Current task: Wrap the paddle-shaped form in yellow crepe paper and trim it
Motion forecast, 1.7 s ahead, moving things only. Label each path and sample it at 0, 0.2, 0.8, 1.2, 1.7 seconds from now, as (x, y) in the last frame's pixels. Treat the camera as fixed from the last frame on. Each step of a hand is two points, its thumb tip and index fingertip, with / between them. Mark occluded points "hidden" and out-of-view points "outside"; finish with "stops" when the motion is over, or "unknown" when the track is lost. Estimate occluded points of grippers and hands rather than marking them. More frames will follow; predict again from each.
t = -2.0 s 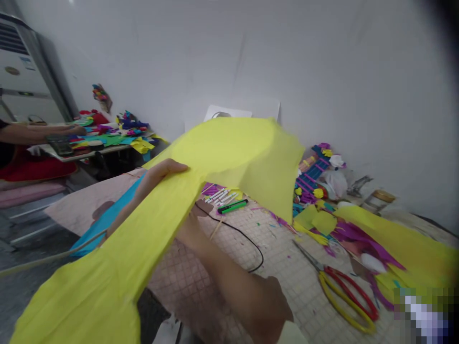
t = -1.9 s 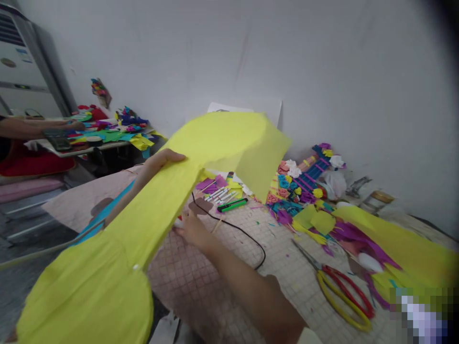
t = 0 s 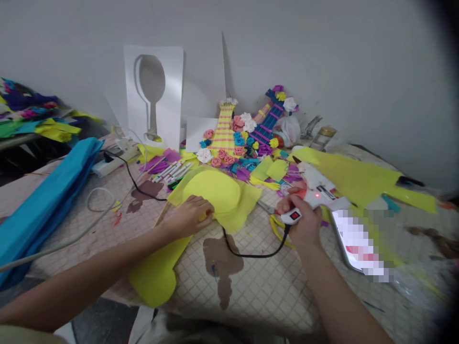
white hot glue gun: (316, 192) (313, 192) (311, 193) (310, 192) (322, 202)
left hand: (211, 216)/(213, 216) (209, 208)/(209, 211) (206, 219)/(218, 209) (197, 228)/(217, 208) (204, 208)/(217, 192)
right hand: (292, 196)/(291, 193) (289, 196)/(289, 196) (287, 197)/(286, 195) (286, 198)/(285, 196) (298, 206)/(289, 201)

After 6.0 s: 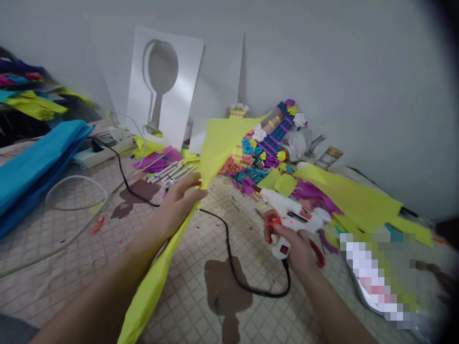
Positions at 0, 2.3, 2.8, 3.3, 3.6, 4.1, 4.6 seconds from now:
paddle-shaped form covered in yellow crepe paper: (188, 216) (177, 196) (201, 201) (201, 204) (201, 207) stops
white hot glue gun: (293, 218) (236, 228) stops
thin wooden stick: hidden (271, 214) (239, 191) (240, 193) (240, 194) (239, 197) (241, 191)
left hand: (207, 190)/(213, 176) (194, 193)/(189, 149) (212, 212)/(219, 173) (213, 214)/(220, 177) stops
right hand: (272, 225)/(268, 229) (277, 223)/(271, 219) (258, 193)/(250, 196) (251, 190)/(250, 195) (249, 194)/(246, 197) (254, 200)/(246, 201) (260, 198)/(249, 196)

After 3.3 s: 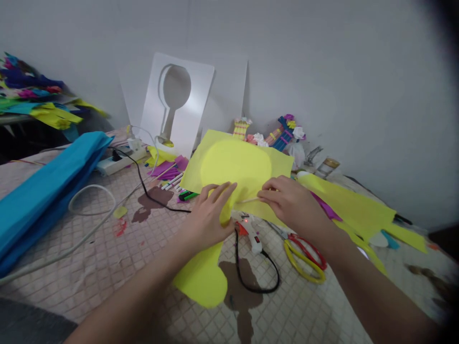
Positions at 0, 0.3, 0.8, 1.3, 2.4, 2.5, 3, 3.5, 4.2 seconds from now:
paddle-shaped form covered in yellow crepe paper: (219, 208) (219, 212) (219, 215) (219, 214) (225, 221) (225, 219) (221, 214) (225, 219) (226, 221)
thin wooden stick: (252, 200) (251, 200) (252, 203) (254, 198) (265, 209) (263, 211) (270, 221) (278, 211) (279, 213)
left hand: (229, 218)/(236, 185) (229, 219)/(236, 187) (229, 217)/(233, 187) (230, 217)/(233, 187) (235, 227)/(242, 196) (234, 223)/(239, 193) (232, 213)/(233, 185) (235, 217)/(236, 188) (241, 220)/(240, 194)
right hand: (262, 197)/(260, 201) (260, 201)/(257, 203) (265, 206)/(258, 207) (270, 204)/(260, 202) (289, 219)/(273, 218) (286, 219)/(272, 218) (252, 209)/(252, 222) (251, 203)/(255, 205) (250, 205)/(251, 203)

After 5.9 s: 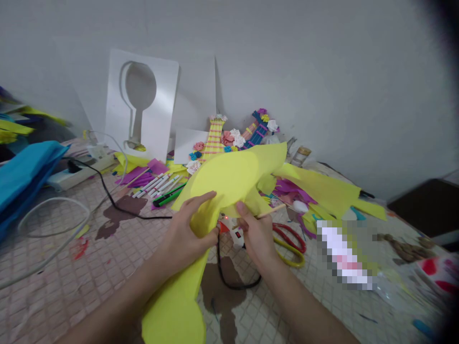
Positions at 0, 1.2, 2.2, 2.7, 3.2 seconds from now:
paddle-shaped form covered in yellow crepe paper: (201, 225) (205, 223) (208, 228) (210, 229) (209, 233)
left hand: (214, 227)/(216, 195) (215, 227)/(222, 196) (218, 236)/(228, 202) (221, 233)/(228, 204) (222, 238)/(231, 206)
right hand: (238, 204)/(243, 205) (244, 202)/(248, 193) (251, 201)/(253, 191) (242, 212)/(249, 192) (238, 212)/(243, 196)

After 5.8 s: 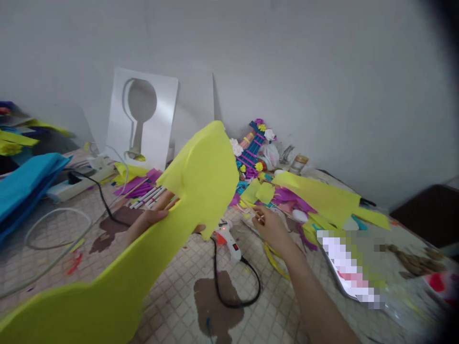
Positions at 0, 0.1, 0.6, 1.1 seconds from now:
paddle-shaped form covered in yellow crepe paper: hidden (159, 243) (174, 253) (138, 232)
white hot glue gun: (228, 240) (228, 240) (224, 243) (270, 198)
thin wooden stick: (251, 211) (243, 225) stops
right hand: (255, 218)/(252, 211) (254, 217)/(247, 208) (223, 245)/(230, 247) (266, 207)/(272, 208)

